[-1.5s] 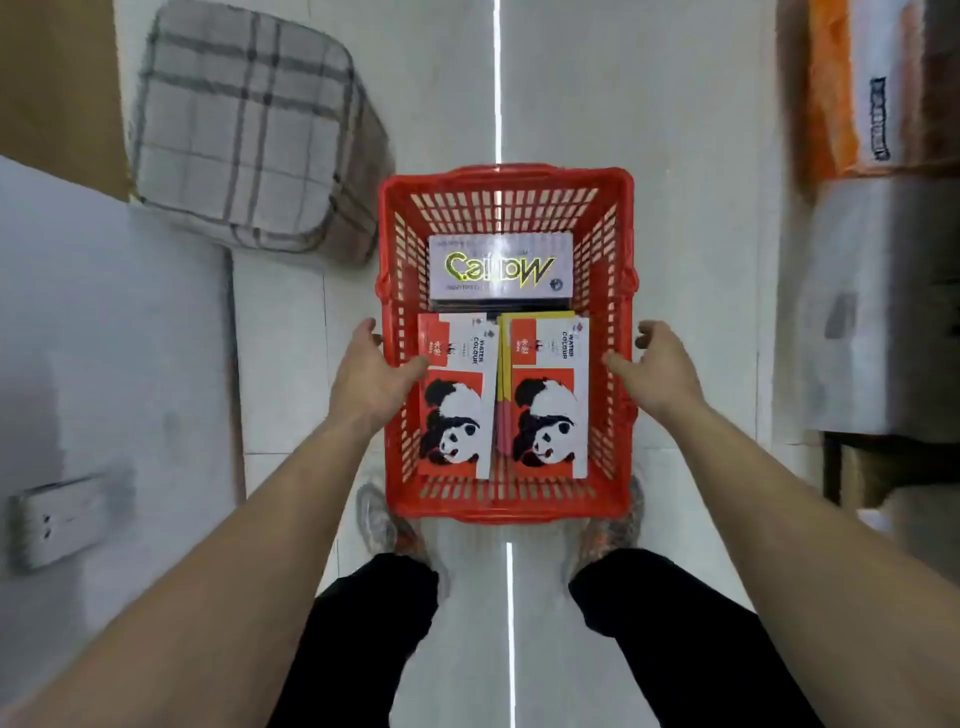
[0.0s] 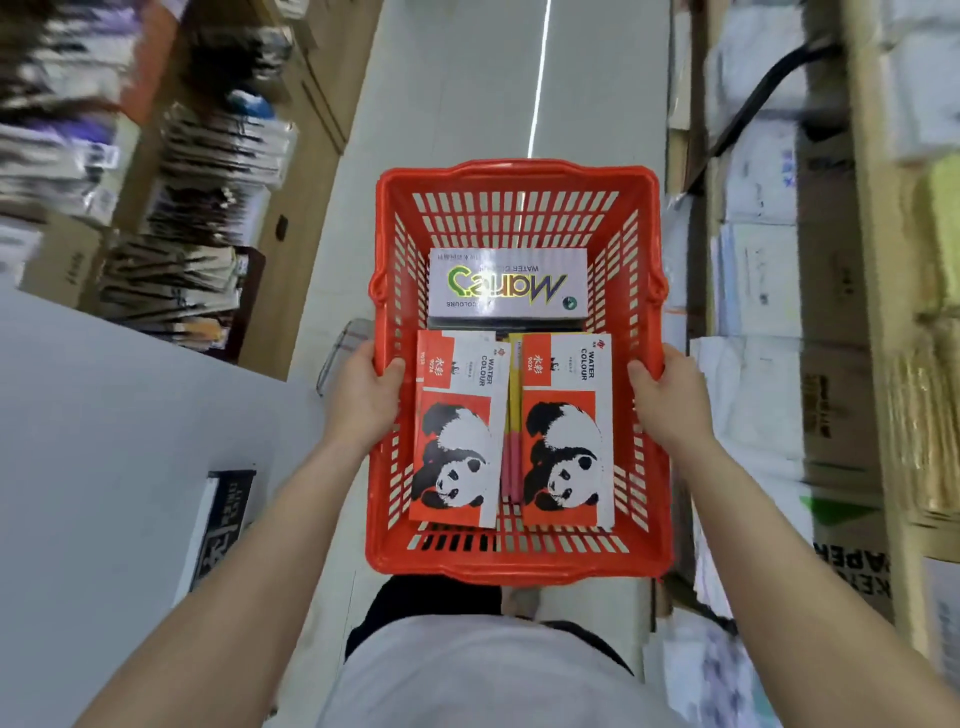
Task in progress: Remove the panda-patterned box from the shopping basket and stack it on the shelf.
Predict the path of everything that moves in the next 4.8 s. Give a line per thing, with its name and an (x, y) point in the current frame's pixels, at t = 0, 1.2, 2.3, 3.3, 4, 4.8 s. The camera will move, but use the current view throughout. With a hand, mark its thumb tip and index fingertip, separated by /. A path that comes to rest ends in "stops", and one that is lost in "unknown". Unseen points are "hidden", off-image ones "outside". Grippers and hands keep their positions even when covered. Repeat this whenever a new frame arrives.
red shopping basket: (518, 371) outside outside outside outside outside
panda watercolour boxes: (566, 429) (566, 429) (566, 429) (566, 429) outside outside
left hand: (397, 352)/(399, 346) outside outside outside outside outside
right hand: (634, 361)/(633, 356) outside outside outside outside outside

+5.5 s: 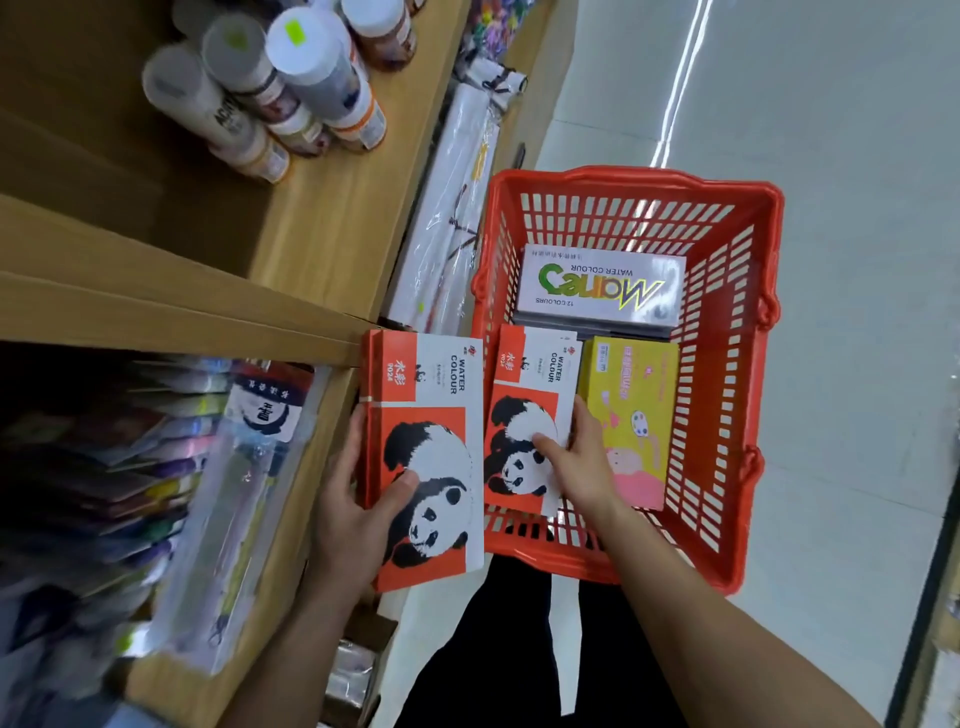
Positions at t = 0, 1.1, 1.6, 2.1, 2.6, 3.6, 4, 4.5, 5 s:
panda watercolour boxes: (427, 455) (425, 457) (428, 502) hidden hidden hidden hidden hidden hidden
panda watercolour boxes: (530, 419) (528, 422) (654, 449) (558, 689) hidden hidden hidden hidden hidden
left hand: (413, 475)/(359, 402) (410, 477)/(361, 407) (411, 555)/(332, 477) unknown
right hand: (534, 438)/(547, 397) (523, 422)/(555, 381) (663, 456)/(690, 383) unknown

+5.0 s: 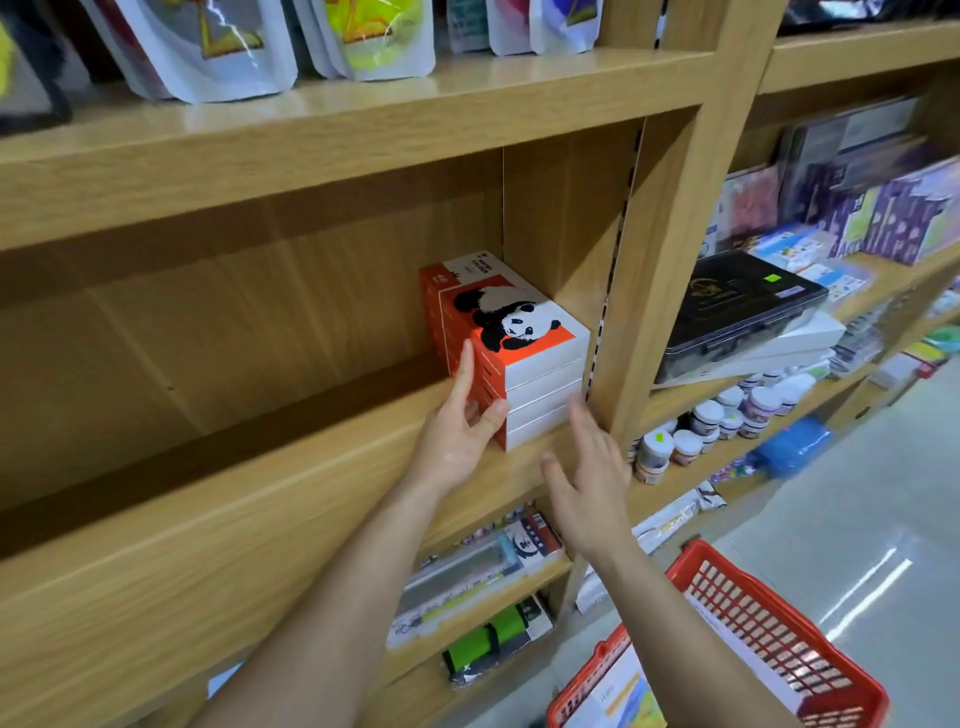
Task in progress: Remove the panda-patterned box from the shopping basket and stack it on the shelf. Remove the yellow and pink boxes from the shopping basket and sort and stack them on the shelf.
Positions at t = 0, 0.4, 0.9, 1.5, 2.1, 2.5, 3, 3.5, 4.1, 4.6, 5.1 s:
yellow and pink paint boxes: outside outside outside outside outside outside outside outside (707, 719) (701, 703) (633, 643)
left hand: (507, 400)/(465, 338) (501, 437)/(488, 386) (616, 694)/(612, 667) outside/(657, 701) outside/(646, 710) outside/(645, 708) outside/(647, 706) outside/(649, 709) (681, 714)/(670, 668) (678, 709)/(665, 631) (619, 638)/(601, 572)
right hand: (544, 451)/(572, 391) (536, 462)/(565, 405) outside/(779, 726) outside outside outside outside outside outside outside outside

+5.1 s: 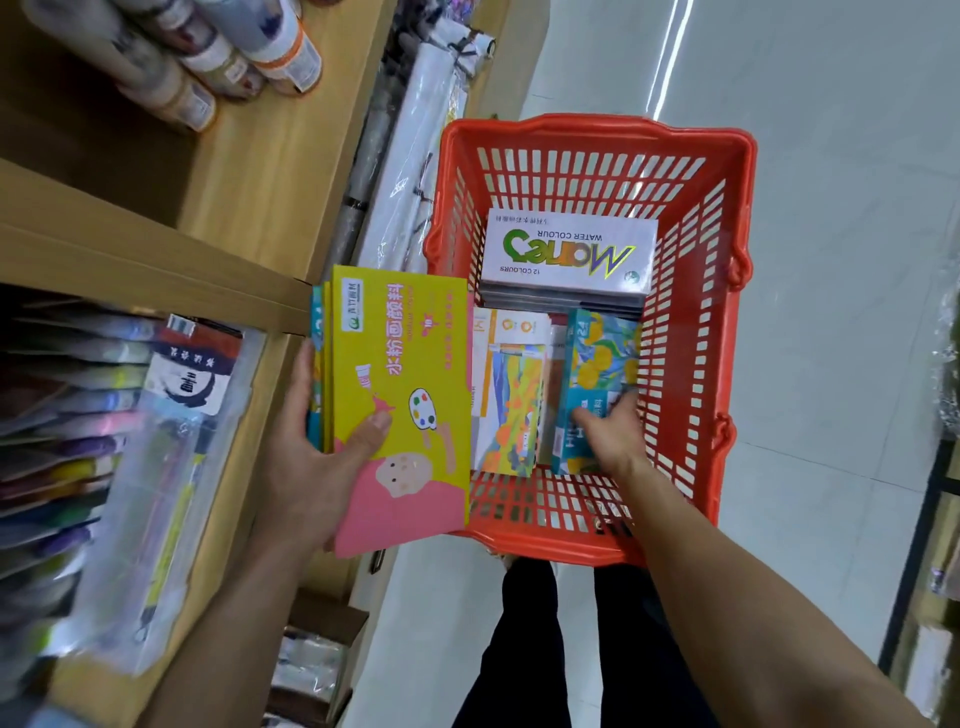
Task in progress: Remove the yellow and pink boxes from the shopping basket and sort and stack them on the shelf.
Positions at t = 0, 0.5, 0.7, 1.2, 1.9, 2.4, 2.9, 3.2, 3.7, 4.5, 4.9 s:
yellow and pink paint boxes: (399, 408) (445, 407) (462, 410) (466, 409) (463, 406) (465, 407) (467, 404) (508, 407) (515, 400) (497, 398) (483, 406)
blue floral paint box: (597, 387) (599, 389) (595, 386) (598, 386) (540, 380) (549, 382) (542, 386) (574, 378) (547, 306) hidden hidden
left hand: (385, 411)/(305, 331) (433, 409)/(359, 335) (452, 412)/(399, 345) (454, 408)/(413, 376) (450, 405)/(410, 375) (452, 408)/(411, 373) (456, 404)/(412, 377) (498, 412)/(419, 378) (513, 407)/(429, 357) (504, 407)/(439, 347) (492, 417)/(426, 358)
right hand: (570, 414)/(612, 391) (558, 402)/(610, 376) (559, 399)/(607, 368) (565, 396)/(605, 364) (512, 389)/(545, 341) (527, 377)/(572, 368) (543, 362)/(557, 350) (531, 389)/(556, 362) (514, 390)/(528, 360) (493, 377)/(501, 350) (474, 387)/(487, 348)

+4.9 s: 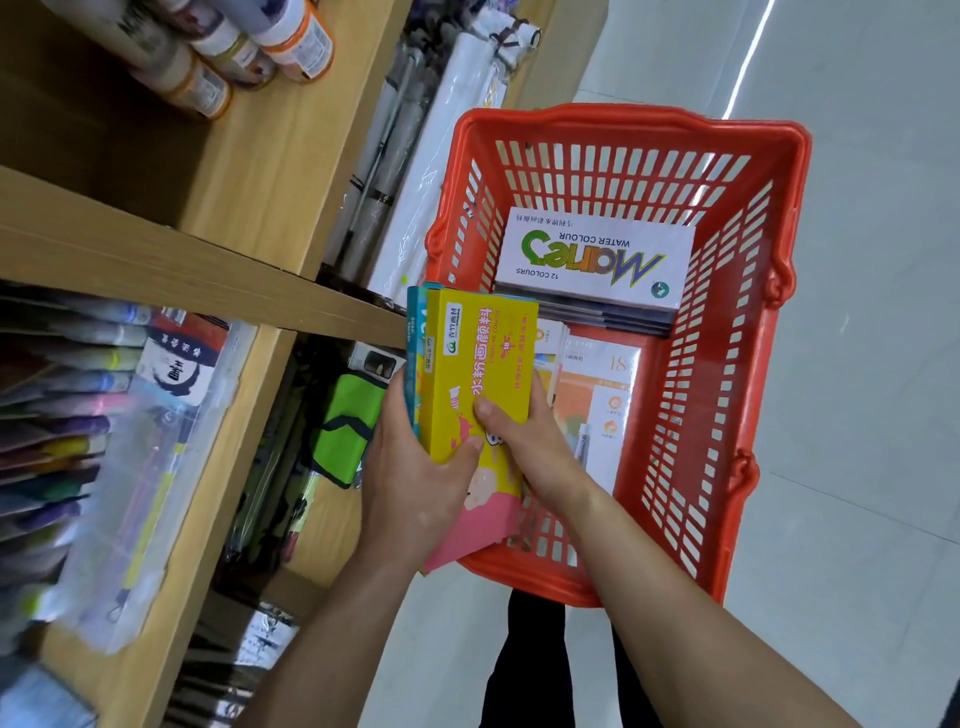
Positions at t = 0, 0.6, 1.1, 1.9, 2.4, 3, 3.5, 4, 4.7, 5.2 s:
yellow and pink paint boxes: (475, 420) (429, 415) (426, 418) outside hidden hidden hidden hidden hidden hidden
blue floral paint box: hidden (336, 361) (480, 387) hidden hidden hidden hidden hidden hidden hidden
left hand: (480, 434)/(415, 364) (422, 439)/(362, 360) (423, 435)/(358, 365) outside unknown
right hand: (463, 400)/(490, 357) (435, 407)/(501, 350) (436, 393)/(496, 332) unknown

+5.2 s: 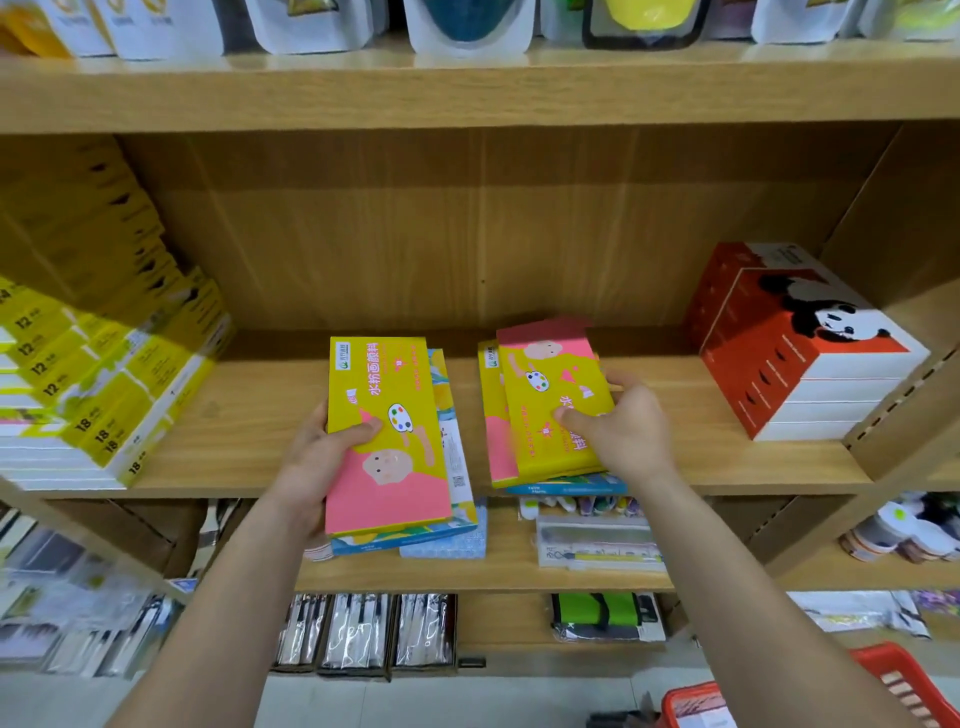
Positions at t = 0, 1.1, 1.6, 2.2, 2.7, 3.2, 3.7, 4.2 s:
yellow and pink paint boxes: (386, 434) (464, 393) (563, 389) (569, 395) (565, 389) (597, 393) (667, 356) (614, 379)
yellow and pink paint boxes: (557, 399) (376, 376) (409, 411) (400, 417) (410, 401) (470, 376) (567, 382) (565, 400)
blue floral paint box: (450, 450) (546, 426) (573, 465) stops
left hand: (381, 424)/(372, 401) (453, 385)/(445, 364) (410, 417)/(368, 404) (383, 441)/(370, 417) (378, 430)/(355, 387) (437, 399)/(403, 354) (530, 399)/(503, 355) (541, 414)/(544, 388)
right hand: (554, 409)/(592, 378) (504, 388)/(503, 386) (587, 389)/(588, 397) (427, 440)/(439, 435) (536, 389)/(552, 376) (621, 408)/(632, 409) (709, 376)/(705, 368) (651, 405)/(653, 382)

